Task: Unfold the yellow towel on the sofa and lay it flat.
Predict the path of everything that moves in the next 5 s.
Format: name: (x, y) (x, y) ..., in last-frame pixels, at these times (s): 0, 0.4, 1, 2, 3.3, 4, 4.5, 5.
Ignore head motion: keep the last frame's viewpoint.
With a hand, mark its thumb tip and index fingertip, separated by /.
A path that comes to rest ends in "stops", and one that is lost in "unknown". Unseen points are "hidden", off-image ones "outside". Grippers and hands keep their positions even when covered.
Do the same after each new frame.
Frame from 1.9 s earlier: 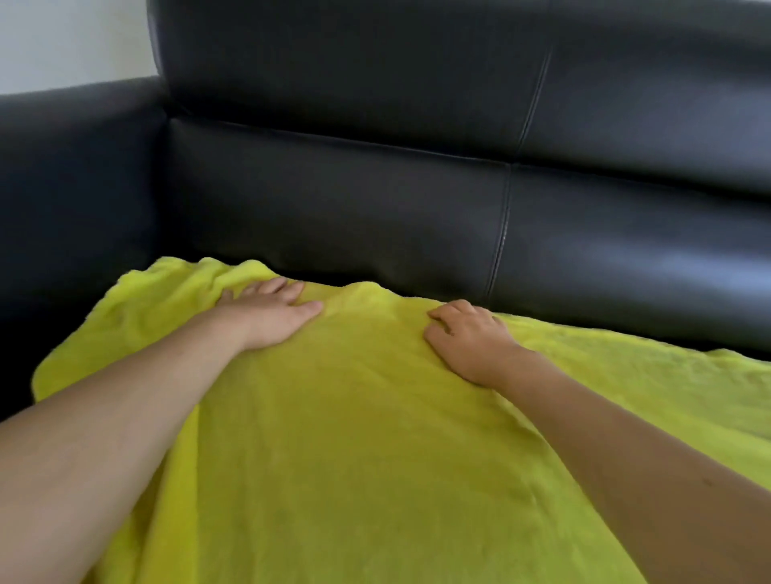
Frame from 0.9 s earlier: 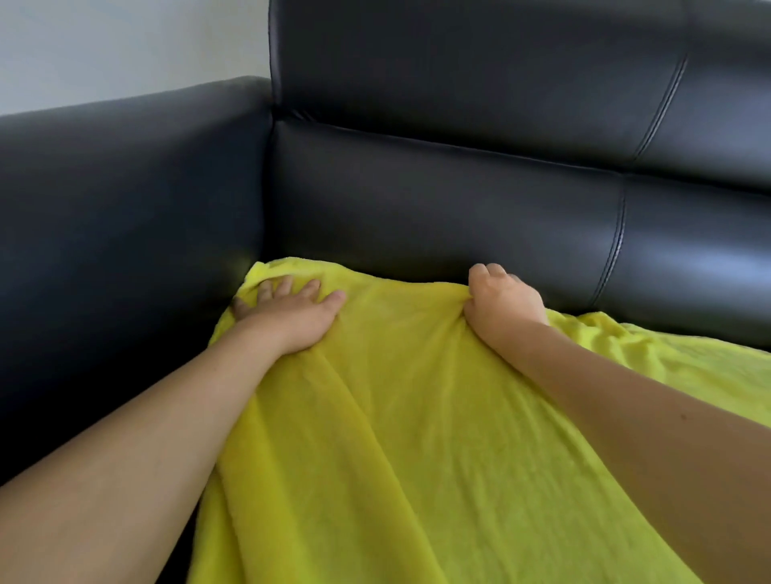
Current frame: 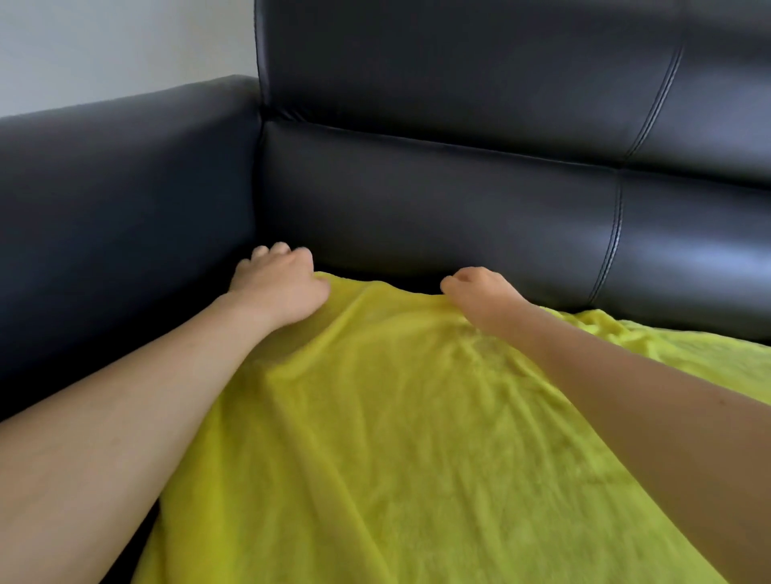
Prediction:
left hand: (320, 277)/(312, 271) (291, 282)/(300, 287) (316, 286)/(281, 274) (357, 292)/(357, 290) (333, 279)/(331, 281) (287, 287)/(294, 293) (300, 261)/(284, 242) (363, 304)/(335, 285)
right hand: (447, 288)/(446, 302) (457, 278)/(445, 278) (451, 303)/(450, 306) (485, 306)/(473, 311) (402, 329)/(401, 314) (439, 323)/(456, 306) (432, 322)/(445, 315) (458, 317)/(454, 298)

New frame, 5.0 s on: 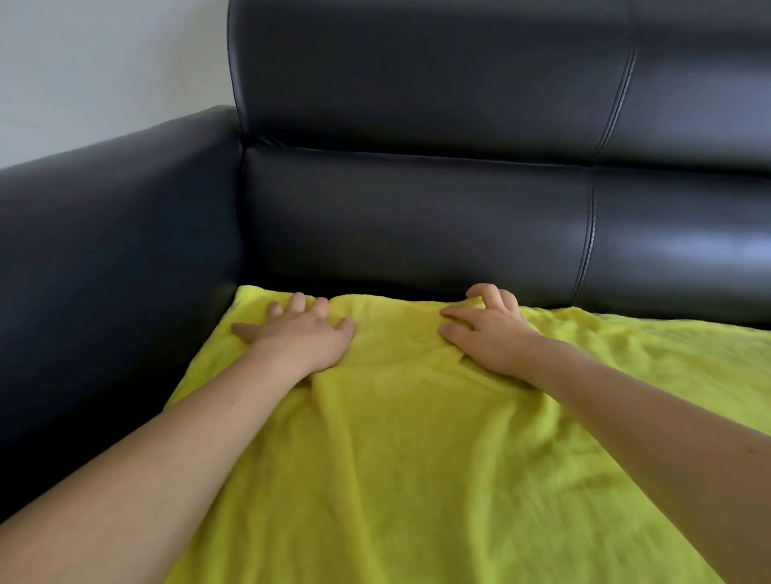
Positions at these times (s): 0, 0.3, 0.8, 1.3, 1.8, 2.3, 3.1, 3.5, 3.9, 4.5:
yellow towel: (434, 434) (438, 437) (427, 434) (423, 426) (424, 432) (420, 431) (424, 434) (426, 434) (429, 435) (458, 531)
left hand: (348, 316)/(323, 299) (364, 319)/(370, 310) (306, 316)/(324, 296) (305, 324)/(282, 306) (315, 321)/(302, 301) (323, 316)/(299, 292) (322, 308)/(301, 287) (319, 309)/(299, 287) (311, 302)/(294, 284) (303, 405)/(260, 361)
right hand: (440, 322)/(438, 304) (443, 324)/(461, 320) (372, 317)/(379, 319) (391, 299)/(391, 299) (348, 308)/(344, 298) (352, 327)/(366, 316) (423, 323)/(430, 298) (423, 325)/(429, 303) (423, 321)/(432, 302) (395, 383)/(413, 339)

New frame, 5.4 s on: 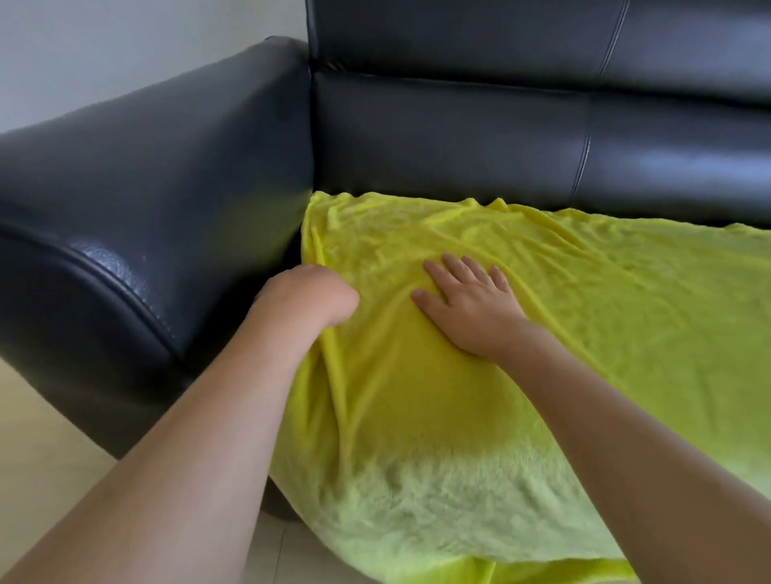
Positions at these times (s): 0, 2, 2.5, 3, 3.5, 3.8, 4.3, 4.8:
yellow towel: (476, 379) (480, 386) (487, 368) (473, 358) (474, 354) (469, 353) (474, 343) (467, 313)
right hand: (416, 289)/(428, 257) (429, 287)/(443, 258) (454, 279)/(472, 269) (404, 268)/(407, 239) (403, 267)/(405, 240) (404, 268)/(405, 241) (415, 255)/(416, 238) (455, 219)/(463, 211)

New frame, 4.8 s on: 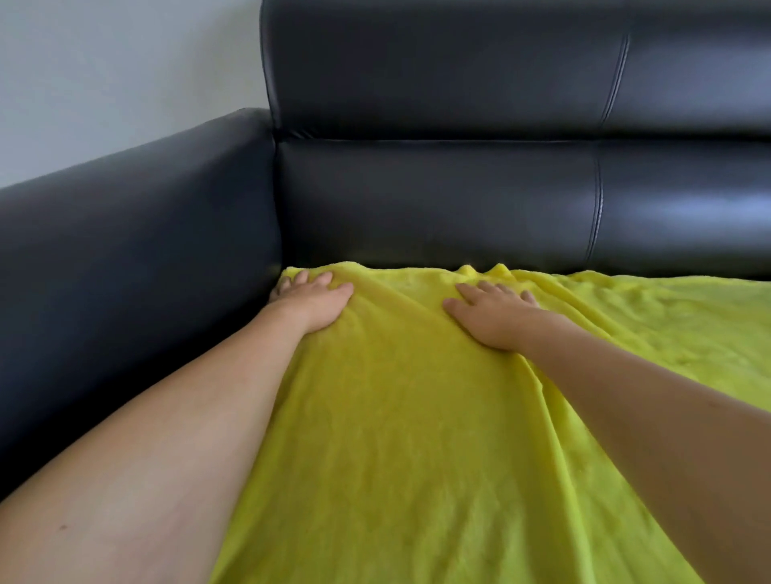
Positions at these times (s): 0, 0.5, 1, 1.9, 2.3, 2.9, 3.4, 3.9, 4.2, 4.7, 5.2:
yellow towel: (470, 415) (465, 406) (466, 409) (470, 403) (493, 436) (541, 545) (540, 556) (540, 511) (567, 496) (578, 459) (578, 414)
left hand: (350, 283)/(327, 271) (357, 285)/(336, 261) (359, 286)/(339, 267) (360, 294)/(337, 275) (362, 297)/(356, 274) (386, 421)/(338, 365) (372, 408)/(325, 355) (397, 348)/(360, 309) (510, 363)/(479, 318) (540, 316)/(509, 283) (561, 283)/(528, 266)
right hand: (445, 298)/(457, 283) (444, 281)/(456, 263) (453, 299)/(491, 290) (490, 282)/(515, 277) (479, 296)/(486, 291) (553, 421)/(562, 364) (559, 419)/(594, 358) (542, 381)/(564, 333) (619, 382)/(633, 338) (641, 303)/(636, 288) (610, 291)/(604, 272)

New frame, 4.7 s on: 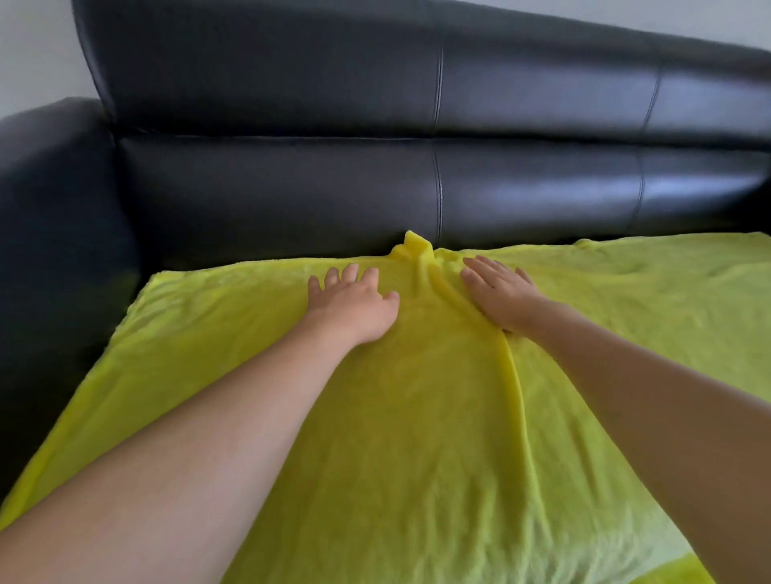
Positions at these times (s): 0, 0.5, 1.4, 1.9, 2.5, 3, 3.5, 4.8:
yellow towel: (434, 397) (438, 365) (477, 351) (510, 368) (586, 397) (561, 349) (559, 339) (649, 355)
left hand: (392, 288)/(370, 264) (414, 259)/(391, 248) (441, 263)/(415, 255) (522, 306)/(492, 283) (594, 347)/(534, 310) (553, 261)/(523, 241) (550, 262)/(517, 252) (640, 266)/(600, 250)
right hand: (463, 268)/(465, 257) (451, 263)/(449, 248) (505, 255)/(502, 244) (528, 252)/(523, 245) (633, 301)/(623, 272) (599, 243)/(584, 230) (602, 253)/(590, 248) (687, 262)/(670, 243)

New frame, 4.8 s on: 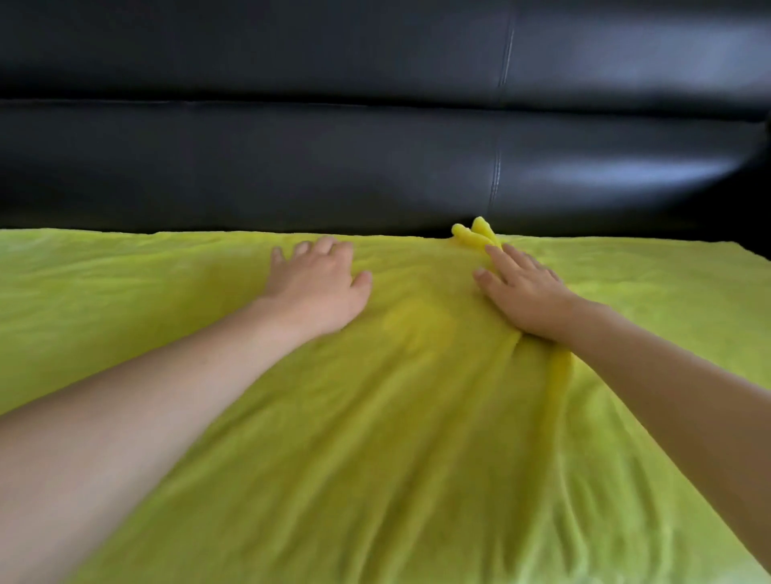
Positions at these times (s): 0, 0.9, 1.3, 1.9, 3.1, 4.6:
yellow towel: (385, 391) (492, 362) (495, 354) (559, 423) (577, 412) (647, 359)
left hand: (369, 268)/(348, 244) (507, 251)/(480, 234) (509, 254)/(479, 242) (620, 338)/(560, 302) (620, 301)/(572, 265) (679, 260)/(633, 245)
right hand: (475, 270)/(485, 244) (577, 242)/(566, 236) (615, 248)/(617, 246) (642, 279)/(633, 264) (688, 312)/(676, 278) (737, 261)/(720, 252)

